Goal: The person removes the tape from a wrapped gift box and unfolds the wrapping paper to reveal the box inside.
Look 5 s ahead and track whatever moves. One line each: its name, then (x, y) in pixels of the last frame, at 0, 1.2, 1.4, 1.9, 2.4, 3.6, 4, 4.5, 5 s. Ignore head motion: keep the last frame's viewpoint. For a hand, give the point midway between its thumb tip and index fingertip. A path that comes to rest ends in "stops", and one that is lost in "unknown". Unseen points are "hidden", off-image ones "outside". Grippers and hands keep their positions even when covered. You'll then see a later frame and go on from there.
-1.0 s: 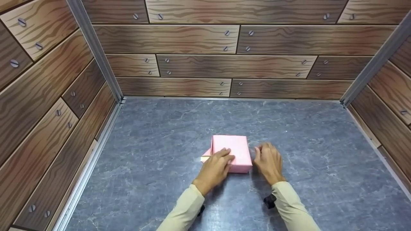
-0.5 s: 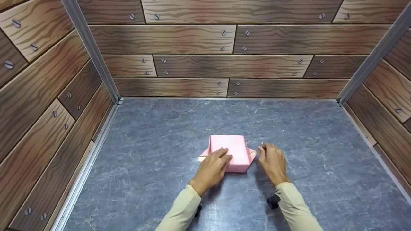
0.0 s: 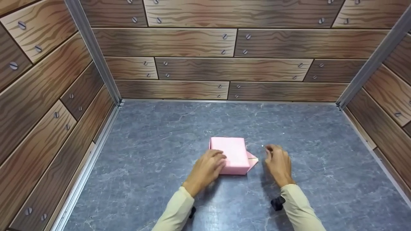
left hand: (230, 161) (220, 167) (219, 165) (218, 161) (217, 163) (217, 167) (218, 164) (216, 163) (213, 162)
right hand: (270, 151) (251, 168) (250, 167) (251, 164) (253, 167) (252, 170) (251, 167) stops

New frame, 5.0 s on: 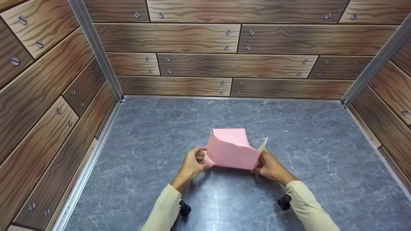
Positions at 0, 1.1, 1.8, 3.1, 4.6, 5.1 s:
pink wrapping paper with cream inside: (232, 151) (233, 176) (234, 177) (235, 177) (234, 168) (234, 168)
left hand: (215, 160) (212, 183) (218, 190) (222, 151) (216, 141) (217, 140)
right hand: (255, 164) (266, 179) (260, 186) (254, 154) (250, 142) (249, 142)

